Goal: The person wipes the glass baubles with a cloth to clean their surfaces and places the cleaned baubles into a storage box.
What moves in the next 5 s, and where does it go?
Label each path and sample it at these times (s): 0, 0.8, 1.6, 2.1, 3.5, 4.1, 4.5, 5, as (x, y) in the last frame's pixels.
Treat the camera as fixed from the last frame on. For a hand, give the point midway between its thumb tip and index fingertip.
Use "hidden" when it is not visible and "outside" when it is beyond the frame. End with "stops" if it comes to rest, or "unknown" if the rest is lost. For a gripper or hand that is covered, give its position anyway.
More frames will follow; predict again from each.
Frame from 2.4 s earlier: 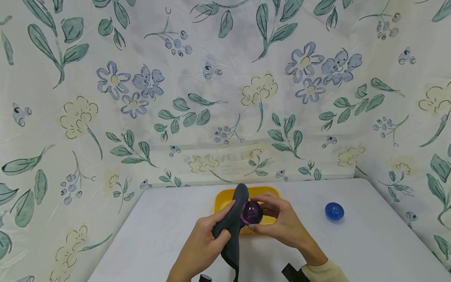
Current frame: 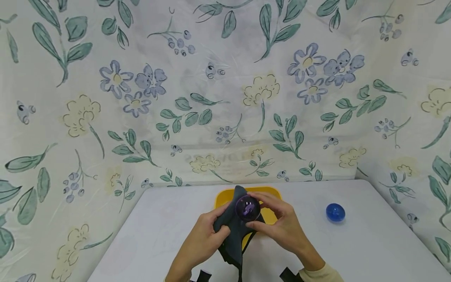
purple glass bauble: (247, 208) (254, 207) (251, 212) (246, 221) (249, 212) (252, 208) (255, 209) (251, 217)
right hand: (237, 206) (241, 204) (237, 210) (231, 220) (238, 209) (240, 206) (242, 206) (234, 215)

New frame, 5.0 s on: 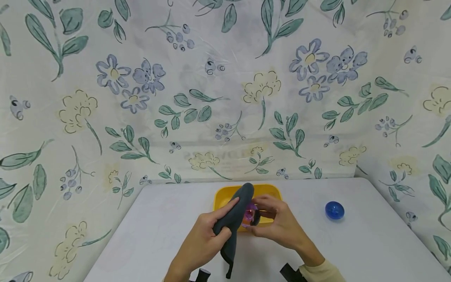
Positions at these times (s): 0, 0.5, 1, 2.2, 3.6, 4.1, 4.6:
dark gray cleaning cloth: (233, 221) (231, 220) (229, 221) (232, 226) (227, 222) (231, 238) (235, 249)
purple glass bauble: (252, 215) (246, 223) (243, 227) (253, 210) (240, 233) (244, 230) (249, 227)
left hand: (224, 210) (224, 213) (223, 212) (222, 211) (221, 214) (224, 217) (219, 227)
right hand: (235, 213) (230, 223) (229, 224) (240, 207) (225, 230) (232, 227) (236, 224)

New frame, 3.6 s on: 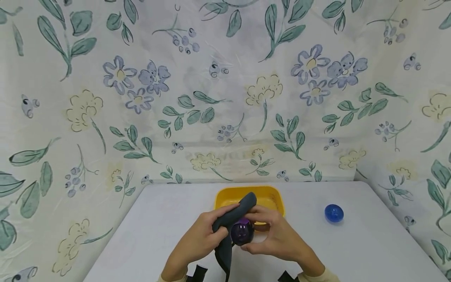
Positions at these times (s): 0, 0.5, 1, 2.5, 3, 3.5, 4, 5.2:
dark gray cleaning cloth: (229, 222) (233, 237) (237, 249) (215, 261) (212, 264) stops
purple glass bauble: (242, 232) (246, 229) (250, 226) (267, 200) (254, 193) (240, 192) (235, 195) (232, 207)
left hand: (223, 213) (226, 216) (221, 227) (189, 248) (185, 251) stops
right hand: (227, 229) (234, 226) (238, 224) (255, 199) (242, 192) (228, 190) (223, 194) (220, 207)

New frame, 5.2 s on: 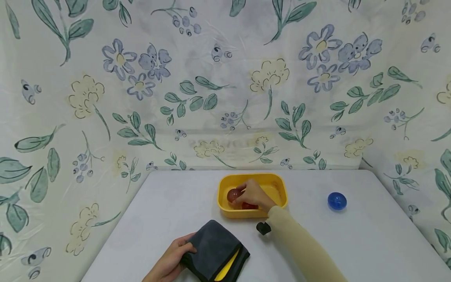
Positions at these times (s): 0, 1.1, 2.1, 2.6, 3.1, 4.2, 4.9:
dark gray cleaning cloth: (216, 250) (216, 251) (216, 251) (216, 251) (216, 252) (219, 245) (219, 228)
blue glass bauble: (337, 201) (337, 201) (337, 201) (337, 201) (337, 201) (329, 192) (313, 191)
left hand: (190, 239) (189, 239) (188, 239) (189, 239) (189, 239) (193, 230) (194, 213)
right hand: (223, 196) (248, 178) (323, 177) (329, 190) (323, 197) (314, 189) (299, 187)

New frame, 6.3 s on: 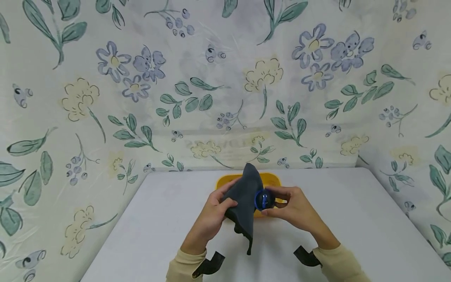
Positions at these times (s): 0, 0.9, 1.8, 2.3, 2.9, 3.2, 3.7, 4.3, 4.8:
dark gray cleaning cloth: (244, 200) (247, 201) (246, 210) (248, 215) (248, 216) (248, 216) (246, 215) (245, 212) (245, 209)
blue glass bauble: (265, 200) (261, 204) (256, 208) (259, 202) (261, 198) (261, 198) (263, 197) (262, 201) (257, 210)
left hand: (227, 189) (236, 192) (235, 196) (238, 200) stops
right hand: (251, 199) (245, 203) (243, 206) (246, 201) (249, 196) (249, 195) (251, 195) (247, 201) (241, 210)

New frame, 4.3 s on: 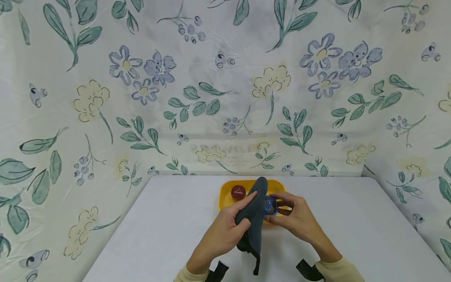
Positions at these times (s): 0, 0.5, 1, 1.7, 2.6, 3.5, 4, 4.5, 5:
blue glass bauble: (269, 206) (265, 215) (260, 221) (259, 216) (265, 204) (269, 203) (270, 206) (268, 209) (265, 217)
right hand: (254, 206) (248, 214) (245, 219) (247, 214) (254, 201) (256, 201) (258, 203) (255, 207) (250, 217)

